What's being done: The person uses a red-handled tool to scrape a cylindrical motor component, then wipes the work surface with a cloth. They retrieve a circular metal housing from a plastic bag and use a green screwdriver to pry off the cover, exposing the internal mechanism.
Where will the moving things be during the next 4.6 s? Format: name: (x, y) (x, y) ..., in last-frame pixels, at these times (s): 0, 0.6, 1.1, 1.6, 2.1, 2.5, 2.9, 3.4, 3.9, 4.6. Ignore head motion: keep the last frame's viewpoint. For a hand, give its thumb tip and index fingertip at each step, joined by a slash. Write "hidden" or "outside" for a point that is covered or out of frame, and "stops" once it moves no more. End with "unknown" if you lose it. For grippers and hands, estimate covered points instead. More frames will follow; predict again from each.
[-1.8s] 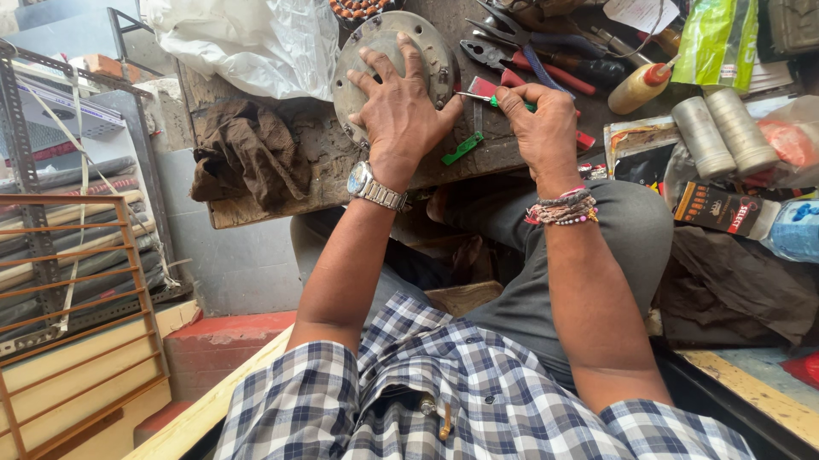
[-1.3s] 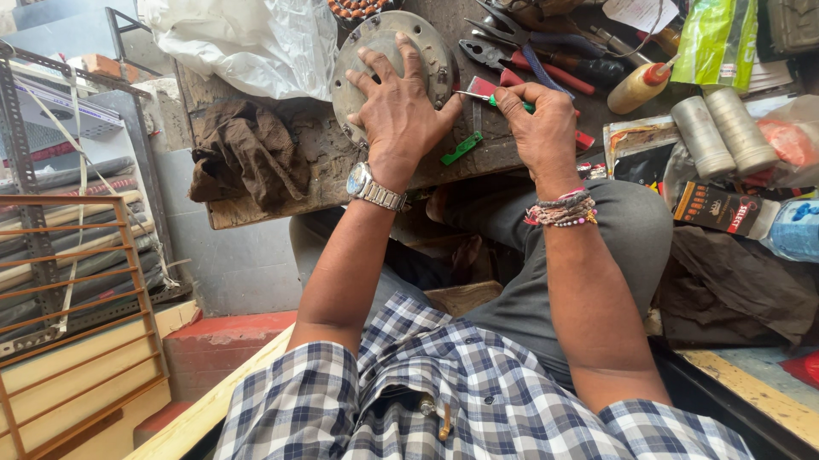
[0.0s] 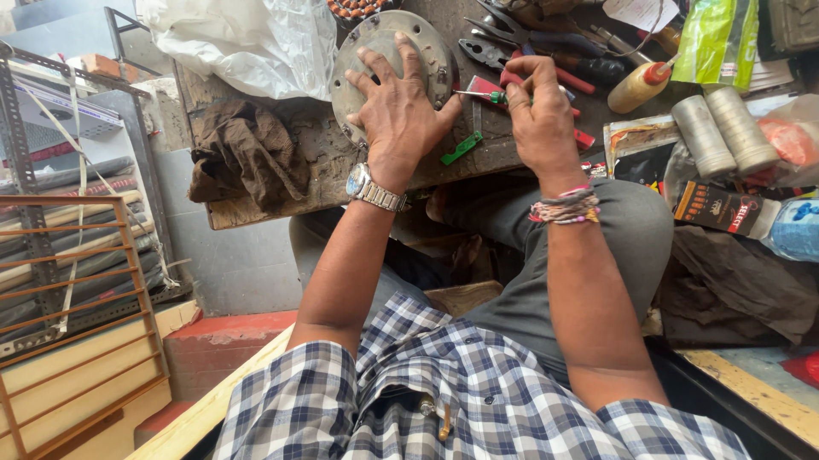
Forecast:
green-handled screwdriver: (498, 97) (497, 101) (498, 103) (499, 102) (500, 96) (501, 95) (506, 114) hidden hidden hidden
left hand: (461, 102)/(398, 33) (461, 101)/(398, 33) (462, 101)/(399, 33) (462, 100)/(399, 32) (460, 100)/(397, 31) (461, 101)/(399, 33) (461, 101)/(398, 33) (456, 120)/(399, 30) (453, 114)/(396, 29) (451, 114)/(396, 29)
right hand: (510, 79)/(514, 72) (512, 77)/(512, 77) (511, 82)/(509, 86) (510, 71)/(514, 72) (500, 88)/(511, 74) (505, 91)/(507, 77) (506, 124)/(514, 111) (465, 89)/(476, 95) (454, 91)/(459, 86) (456, 92)/(460, 87)

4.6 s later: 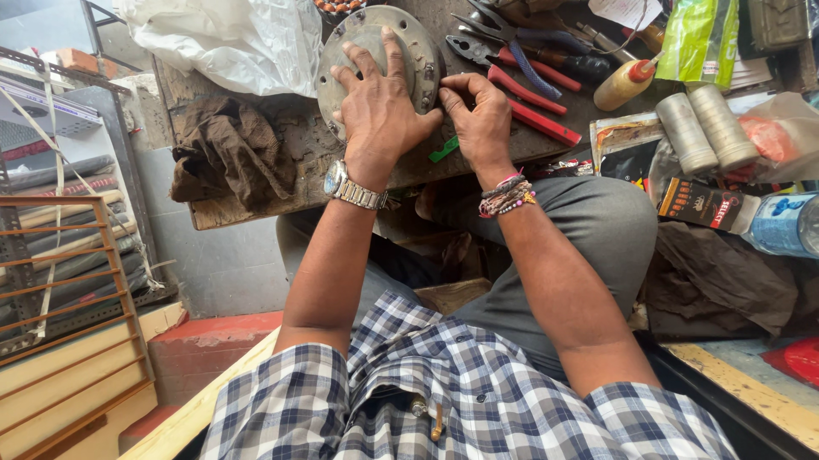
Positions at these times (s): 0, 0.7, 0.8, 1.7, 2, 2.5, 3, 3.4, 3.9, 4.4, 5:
round grey metal housing cover: (379, 70) (379, 70) (379, 70) (379, 70) (379, 70) (379, 70) (379, 70) (380, 84) (385, 100) stops
left hand: (437, 112)/(380, 26) (439, 113)/(380, 26) (439, 113)/(380, 27) (440, 112)/(380, 26) (441, 111)/(380, 26) (447, 109)/(382, 26) (444, 109)/(380, 27) (435, 84)/(422, 45) (435, 96)/(440, 82) (457, 107)/(457, 95) (590, 109)/(582, 111)
right hand: (442, 89)/(445, 85) (441, 92)/(446, 79) (442, 92)/(447, 81) (443, 87)/(447, 83) (443, 92)/(448, 76) (445, 95)/(447, 83) (445, 93)/(448, 87) (459, 81)/(455, 78) (451, 93)/(442, 91) (471, 88)/(467, 79) outside

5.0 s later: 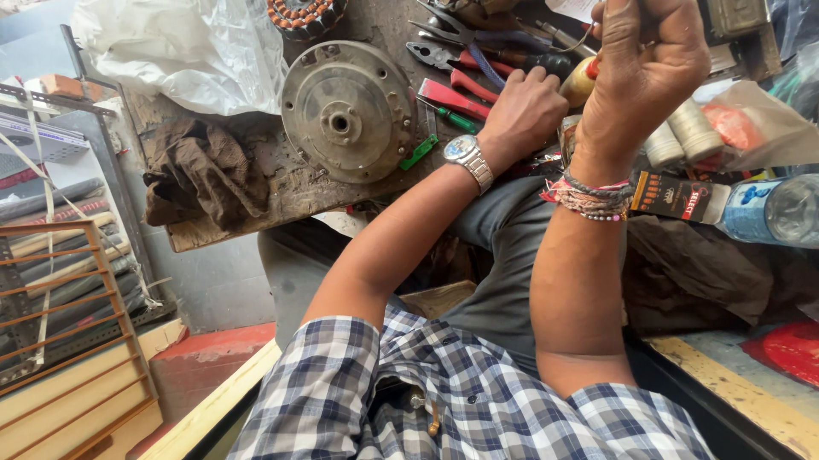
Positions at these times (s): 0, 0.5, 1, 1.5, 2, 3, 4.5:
round grey metal housing cover: (348, 112) (348, 112) (359, 118) (312, 98) (172, 157) (213, 181) (213, 181)
left hand: (555, 108)/(548, 111) (301, 124)/(268, 104) (292, 113)/(295, 114) (241, 73)/(219, 58) (175, 166)/(185, 161) (317, 119)/(313, 105) (326, 128)/(314, 113)
right hand: outside/(618, 2) (492, 62)/(496, 48) (424, 107)/(428, 94) (408, 108)/(405, 92) (427, 79)/(432, 58) (420, 121)/(433, 109) (485, 64)/(494, 58)

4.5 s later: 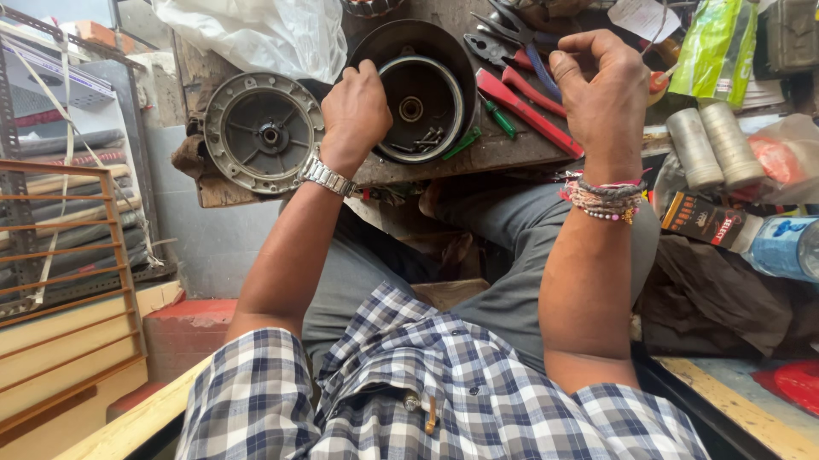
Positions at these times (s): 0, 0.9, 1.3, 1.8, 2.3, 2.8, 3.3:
steel ring: (411, 109) (534, 69) (537, 75) stops
left hand: (374, 101)/(366, 85) (493, 36)/(504, 14) (458, 32)/(466, 11) (381, 106)/(356, 81) (367, 95)/(365, 90) (369, 73)/(368, 78) (393, 81)/(387, 58)
right hand: (553, 54)/(562, 50) (652, 15)/outside (573, 36)/(582, 21) (463, 110)/(479, 92) (461, 102)/(478, 78) (467, 105)/(476, 76) (472, 108)/(477, 74)

